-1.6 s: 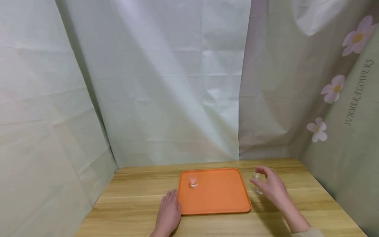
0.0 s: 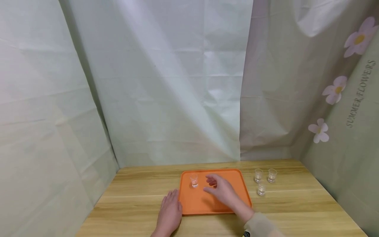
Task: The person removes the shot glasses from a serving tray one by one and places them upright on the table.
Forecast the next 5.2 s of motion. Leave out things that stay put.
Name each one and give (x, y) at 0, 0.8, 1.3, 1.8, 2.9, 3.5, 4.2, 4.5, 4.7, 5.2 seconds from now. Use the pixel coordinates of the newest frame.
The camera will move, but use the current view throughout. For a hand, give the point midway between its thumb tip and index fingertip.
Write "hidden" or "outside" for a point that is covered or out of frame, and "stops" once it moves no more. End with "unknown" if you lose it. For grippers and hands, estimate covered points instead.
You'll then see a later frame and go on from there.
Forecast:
clear shot glass: (194, 182) (194, 182) (195, 182) (194, 182) (206, 183) (219, 186) (240, 187) (249, 188) (256, 190) (269, 192)
right hand: (198, 183) (192, 180) (188, 178) (187, 182) (198, 182) (211, 185) (231, 186) (240, 186) (247, 188) (261, 189)

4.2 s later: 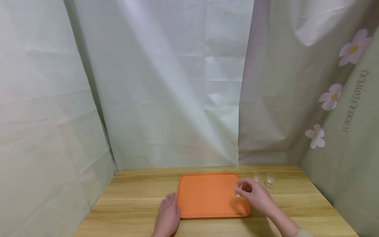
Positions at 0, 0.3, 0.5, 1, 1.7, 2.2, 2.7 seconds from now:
clear shot glass: (239, 190) (247, 192) (254, 194) (268, 196) (276, 196) (275, 193) (275, 192)
right hand: (230, 189) (239, 190) (245, 191) (259, 193) (267, 192) stops

